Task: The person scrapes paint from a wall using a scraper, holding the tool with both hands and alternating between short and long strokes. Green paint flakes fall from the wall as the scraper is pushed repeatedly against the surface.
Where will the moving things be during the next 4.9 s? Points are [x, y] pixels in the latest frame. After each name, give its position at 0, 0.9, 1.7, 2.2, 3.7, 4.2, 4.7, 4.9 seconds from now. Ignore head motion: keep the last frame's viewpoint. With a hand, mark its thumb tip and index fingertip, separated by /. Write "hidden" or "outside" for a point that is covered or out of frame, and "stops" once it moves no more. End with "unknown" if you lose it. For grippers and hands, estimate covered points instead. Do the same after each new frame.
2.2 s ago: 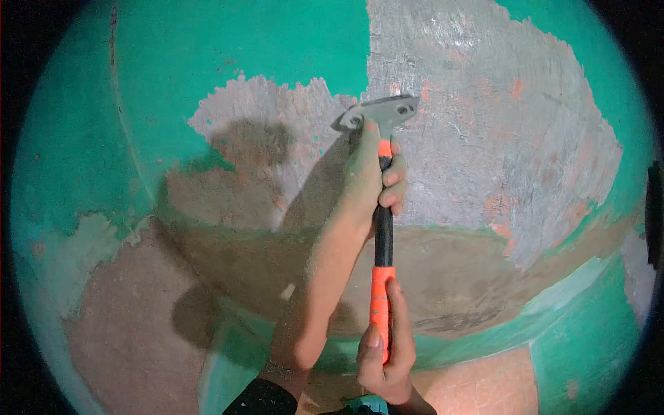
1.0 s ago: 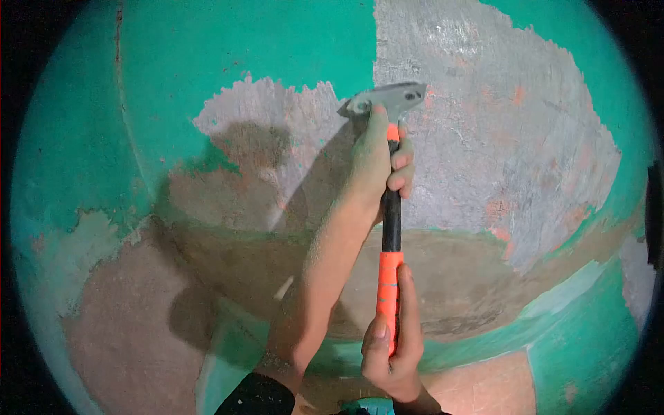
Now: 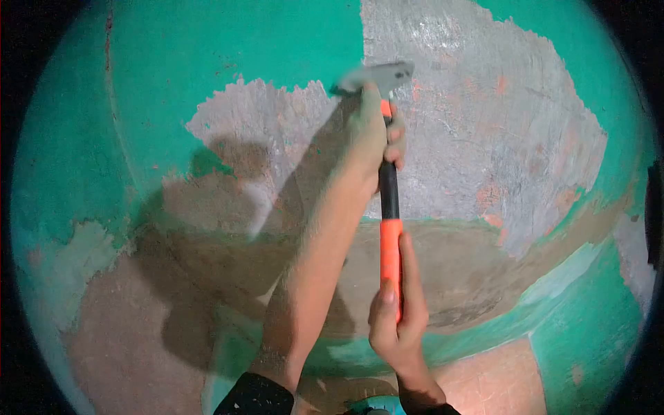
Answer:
paint scraper with orange and black handle: [389, 191] [393, 186] [395, 198] [401, 163] [406, 143] [408, 148] [408, 142] [402, 111]
left hand: [372, 86]/[396, 114] [375, 81]/[399, 104] [376, 83]/[399, 108] [375, 61]/[397, 83] [377, 43]/[397, 63] [373, 44]/[396, 64] [368, 42]/[396, 60] [372, 20]/[388, 34]
right hand: [385, 295]/[405, 247] [393, 292]/[411, 239] [394, 299]/[417, 243] [410, 274]/[425, 219] [420, 264]/[437, 197] [420, 267]/[439, 198] [426, 262]/[448, 185] [421, 233]/[441, 162]

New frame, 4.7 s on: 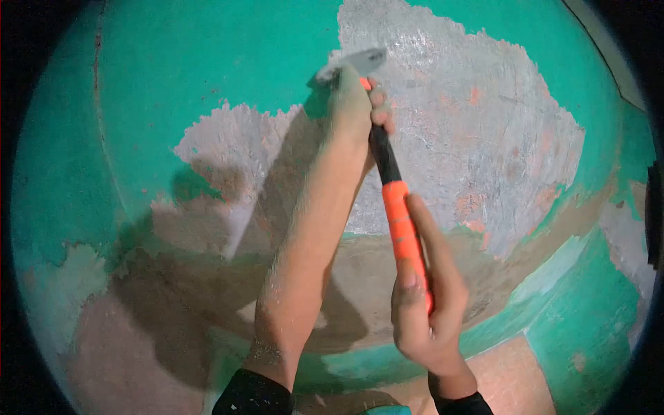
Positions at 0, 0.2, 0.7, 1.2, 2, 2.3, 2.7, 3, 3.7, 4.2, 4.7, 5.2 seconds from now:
paint scraper with orange and black handle: [386, 161] [380, 132] [385, 161] [391, 135] [385, 120] [389, 114] [388, 123] [389, 131] [384, 105] [390, 89] [396, 63] [392, 88]
left hand: [347, 66]/[373, 83] [350, 45]/[365, 58] [359, 69]/[374, 83] [347, 47]/[372, 62] [349, 35]/[372, 51] [351, 37]/[372, 49] [349, 43]/[372, 56] [362, 50]/[374, 61] [363, 32]/[370, 39] [366, 24]/[373, 30] [368, 6]/[374, 13] [368, 25]/[378, 33]
right hand: [409, 268]/[424, 198] [402, 243]/[417, 178] [404, 266]/[416, 202] [419, 243]/[430, 178] [412, 233]/[424, 162] [422, 222]/[423, 160] [420, 227]/[424, 163] [420, 232]/[427, 166] [418, 211]/[425, 141] [428, 200]/[429, 130] [448, 149]/[438, 92] [427, 184]/[426, 118]

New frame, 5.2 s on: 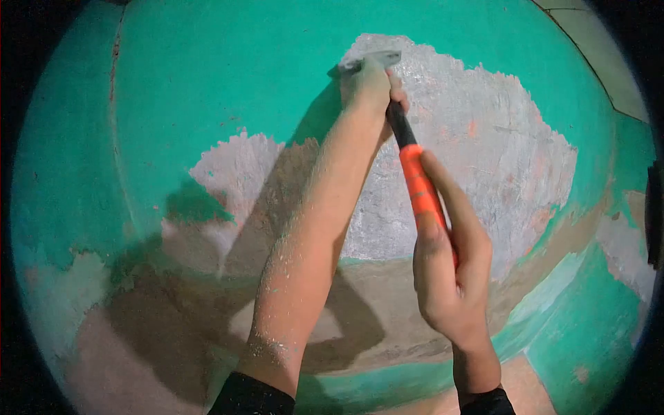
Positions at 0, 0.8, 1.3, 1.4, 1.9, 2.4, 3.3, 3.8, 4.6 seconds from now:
paint scraper with orange and black handle: [402, 130] [405, 127] [373, 267] [370, 265] [375, 259] [378, 248] [373, 252] [375, 243] [372, 236]
left hand: [379, 66]/[388, 74] [377, 53]/[388, 66] [350, 186]/[374, 210] [347, 182]/[372, 207] [350, 170]/[375, 195] [351, 163]/[376, 186] [349, 164]/[371, 187] [349, 151]/[372, 175] [352, 150]/[371, 170]
right hand: [432, 215]/[431, 160] [441, 212]/[437, 161] [380, 340]/[390, 306] [384, 335]/[380, 306] [391, 330]/[367, 312] unknown

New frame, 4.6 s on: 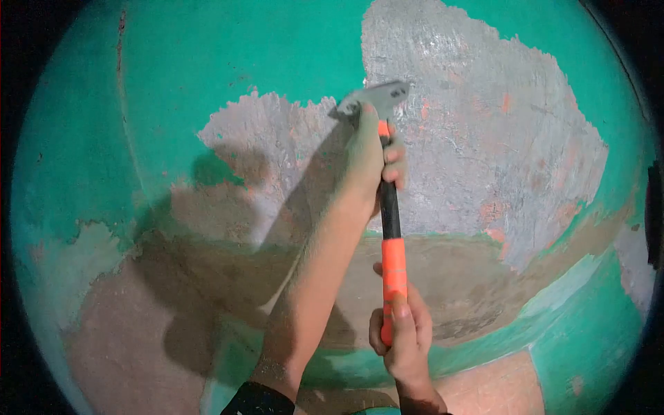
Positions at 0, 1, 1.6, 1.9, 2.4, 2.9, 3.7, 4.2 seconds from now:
paint scraper with orange and black handle: [390, 210] [397, 198] [396, 215] [401, 213] [404, 192] [398, 191] [399, 184] [395, 148]
left hand: [373, 110]/[394, 135] [370, 91]/[394, 118] [379, 107]/[401, 136] [381, 109]/[404, 137] [376, 84]/[401, 111] [378, 85]/[397, 107] [374, 81]/[393, 101] [364, 50]/[389, 76]
right hand: [400, 301]/[383, 273] [417, 298]/[392, 267] [404, 299]/[388, 275] [413, 297]/[393, 270] [417, 281]/[399, 256] [409, 281]/[391, 256] [419, 281]/[392, 266] [413, 247]/[389, 218]

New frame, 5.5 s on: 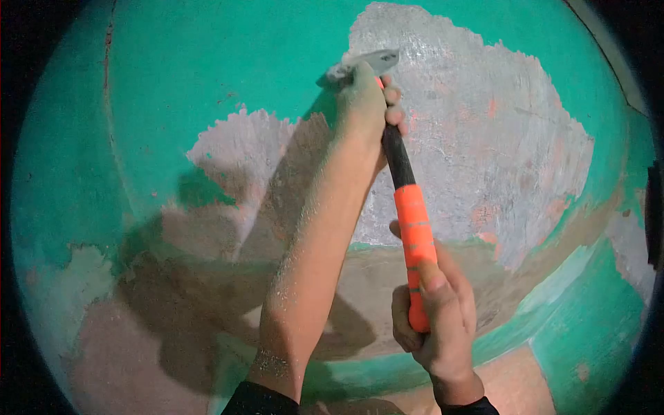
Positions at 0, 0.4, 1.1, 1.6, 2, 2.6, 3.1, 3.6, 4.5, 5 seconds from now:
paint scraper with orange and black handle: [398, 163] [402, 165] [403, 111] [404, 131] [405, 97] [369, 277] [379, 261] [404, 232] [419, 218] [402, 220]
right hand: [438, 269]/[402, 240] [438, 257]/[400, 232] [454, 224]/[404, 207] [448, 225]/[405, 205] [450, 195]/[407, 181] [368, 353]/[376, 322] [378, 350]/[394, 317] [427, 313]/[438, 282] [458, 288]/[458, 252] [439, 302]/[443, 264]

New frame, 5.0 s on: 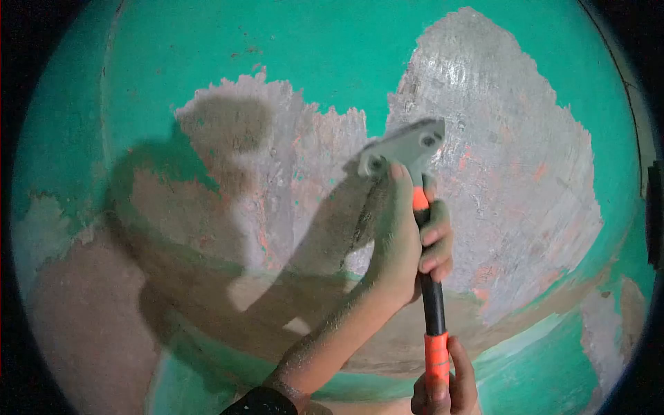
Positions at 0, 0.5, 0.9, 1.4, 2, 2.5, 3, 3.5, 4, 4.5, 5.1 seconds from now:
paint scraper with orange and black handle: [432, 288] [413, 291] [403, 306] [402, 290] [396, 295] [397, 287] [394, 288] [400, 293] [411, 278] [426, 267] [448, 256]
left hand: [391, 165]/[436, 194] [382, 167]/[426, 201] [385, 183]/[423, 217] [377, 157]/[418, 193] [375, 163]/[415, 200] [374, 141]/[416, 181] [380, 151]/[414, 193] [393, 149]/[423, 191] [401, 134]/[433, 178] [415, 113]/[446, 155] [428, 92]/[456, 130]
right hand: [439, 385]/[452, 340] [412, 391]/[432, 341] [400, 399]/[422, 347] [401, 398]/[418, 346] [396, 394]/[417, 337] [392, 392]/[415, 334] [388, 387]/[412, 332] [389, 388]/[415, 334] [397, 387]/[426, 327] [414, 383]/[440, 313] [443, 384]/[468, 305]

